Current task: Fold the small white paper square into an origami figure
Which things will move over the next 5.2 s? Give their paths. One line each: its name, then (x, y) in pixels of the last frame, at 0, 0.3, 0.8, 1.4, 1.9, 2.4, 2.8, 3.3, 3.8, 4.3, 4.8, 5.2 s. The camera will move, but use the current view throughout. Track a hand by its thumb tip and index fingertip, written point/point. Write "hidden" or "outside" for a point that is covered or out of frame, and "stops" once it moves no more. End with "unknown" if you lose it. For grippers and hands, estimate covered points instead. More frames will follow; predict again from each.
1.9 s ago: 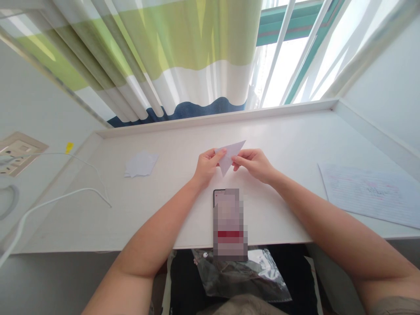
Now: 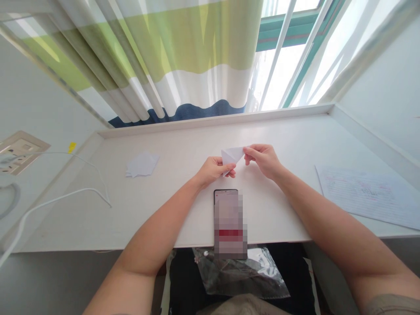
small white origami paper: (232, 155) (233, 153) (238, 148) (238, 147) (236, 150) (230, 152) (229, 153) (236, 146) (242, 145) (246, 142) stops
left hand: (241, 165)/(234, 171) (241, 163)/(235, 169) (240, 165)/(233, 171) (241, 163)/(235, 169) (236, 158)/(235, 161) (232, 157)/(228, 161) (232, 155)/(228, 161) (235, 164)/(229, 166) (238, 162)/(233, 169) (239, 170)/(233, 167) (239, 162)/(233, 166) (241, 162)/(235, 167)
right hand: (241, 148)/(246, 158) (245, 144)/(245, 157) (244, 146)/(246, 156) (235, 156)/(241, 165) (235, 156)/(241, 167) (240, 153)/(239, 146) (239, 153)/(238, 146) (247, 142)/(251, 139) (234, 157)/(237, 163) (238, 153)/(242, 158) (234, 157)/(237, 163) (232, 157)/(238, 166)

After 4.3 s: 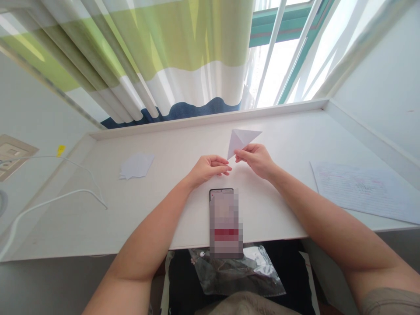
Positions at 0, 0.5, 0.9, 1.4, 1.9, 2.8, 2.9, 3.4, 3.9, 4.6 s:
small white origami paper: (240, 140) (238, 140) (239, 141) (237, 142) (235, 143) (232, 148) (230, 149) stops
left hand: (233, 169)/(228, 166) (233, 161)/(228, 165) (236, 161)/(230, 166) (236, 161)/(230, 168) (235, 160)/(229, 167) (229, 163)/(223, 168) (227, 164)/(222, 168) (223, 149)/(226, 163) (225, 153)/(226, 164) (221, 148)/(220, 154)
right hand: (232, 151)/(237, 157) (228, 156)/(232, 162) (226, 156)/(233, 164) (229, 154)/(235, 162) (234, 148)/(238, 160) (256, 129)/(245, 135) (243, 142)/(239, 139) (237, 148)/(237, 146) (238, 148)/(237, 146) (235, 152)/(240, 144)

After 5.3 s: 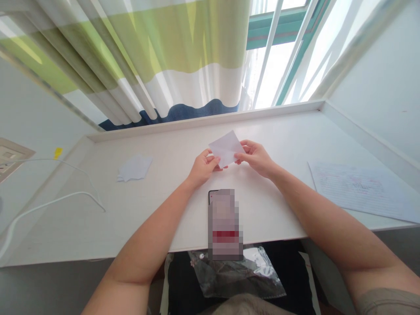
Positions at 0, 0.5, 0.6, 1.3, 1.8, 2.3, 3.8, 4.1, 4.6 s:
small white origami paper: (226, 149) (226, 152) (226, 152) (227, 161) (227, 164) (224, 166) (222, 168) stops
left hand: (225, 156)/(220, 153) (222, 153)/(218, 161) (223, 155)/(219, 162) (218, 160)/(218, 159) (221, 161)/(221, 161) (221, 162)/(219, 161) (216, 164)/(220, 165) (215, 164)/(220, 165) (212, 162)/(218, 158)
right hand: (231, 156)/(234, 150) (232, 153)/(232, 157) (233, 153)/(232, 156) (234, 160)/(235, 158) (230, 158)/(232, 158) (228, 163)/(230, 164) (226, 172)/(226, 167) stops

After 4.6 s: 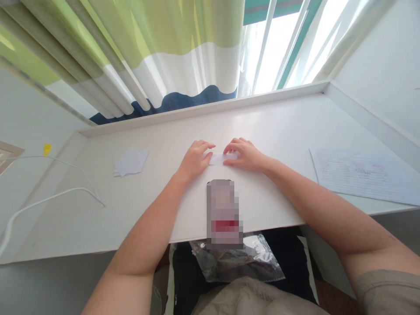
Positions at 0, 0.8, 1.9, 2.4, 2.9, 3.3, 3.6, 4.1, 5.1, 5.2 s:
left hand: (210, 153)/(216, 149) (218, 164)/(223, 167) (218, 163)/(224, 168) (217, 164)/(225, 168) (222, 160)/(222, 163) (221, 161)/(222, 163) (219, 161)/(217, 159) stops
right hand: (224, 163)/(224, 156) (224, 164)/(224, 156) (234, 164)/(227, 158) (233, 166)/(229, 165) (229, 164)/(224, 166) (228, 165)/(223, 166) (227, 166)/(221, 165) (226, 166)/(218, 164) (226, 161)/(221, 163) (226, 162)/(221, 163)

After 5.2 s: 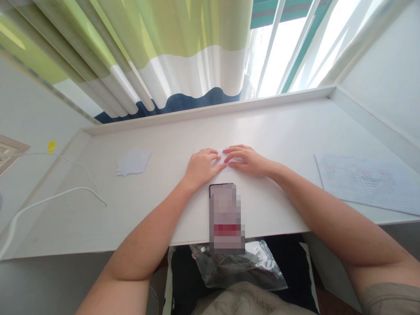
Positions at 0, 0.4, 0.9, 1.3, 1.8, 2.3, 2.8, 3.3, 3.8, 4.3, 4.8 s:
small white origami paper: (222, 159) (222, 159) (229, 156) (229, 155) (228, 154) (228, 155) (227, 156) (225, 159) (228, 160) (232, 158) (229, 155)
left hand: (224, 164)/(222, 161) (228, 167)/(222, 161) (227, 168)/(227, 160) (227, 168)/(227, 163) (228, 168)/(228, 166) (229, 168)/(231, 168) (229, 167)/(232, 167) (227, 169)/(219, 154) (227, 170)/(220, 157) (216, 154)/(217, 152) (227, 153)/(227, 157)
right hand: (228, 164)/(223, 165) (228, 165)/(224, 165) (230, 166)/(228, 145) (228, 163)/(230, 142) (229, 159)/(230, 144) (230, 156)/(232, 143) (224, 144)/(232, 134) (228, 153)/(226, 148) (229, 156)/(227, 150) (231, 150)/(230, 147) (228, 146)/(230, 138)

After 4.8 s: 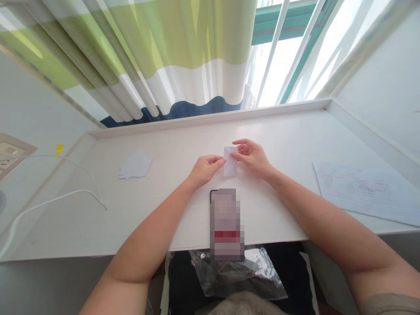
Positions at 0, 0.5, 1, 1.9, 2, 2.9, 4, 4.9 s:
small white origami paper: (230, 161) (223, 151) (223, 153) (226, 162) (226, 163) (230, 170) stops
left hand: (229, 160)/(228, 163) (229, 155)/(220, 160) (217, 152)/(209, 157) (218, 163)/(216, 164) (217, 164)/(216, 164) (214, 168)/(225, 172) (220, 172)/(222, 173) (221, 173)/(225, 177)
right hand: (229, 153)/(231, 145) (220, 163)/(223, 154) (233, 154)/(235, 154) (234, 163)/(236, 162) (236, 164)/(237, 161) (245, 168)/(233, 170) (236, 170)/(229, 168) (236, 171)/(230, 168)

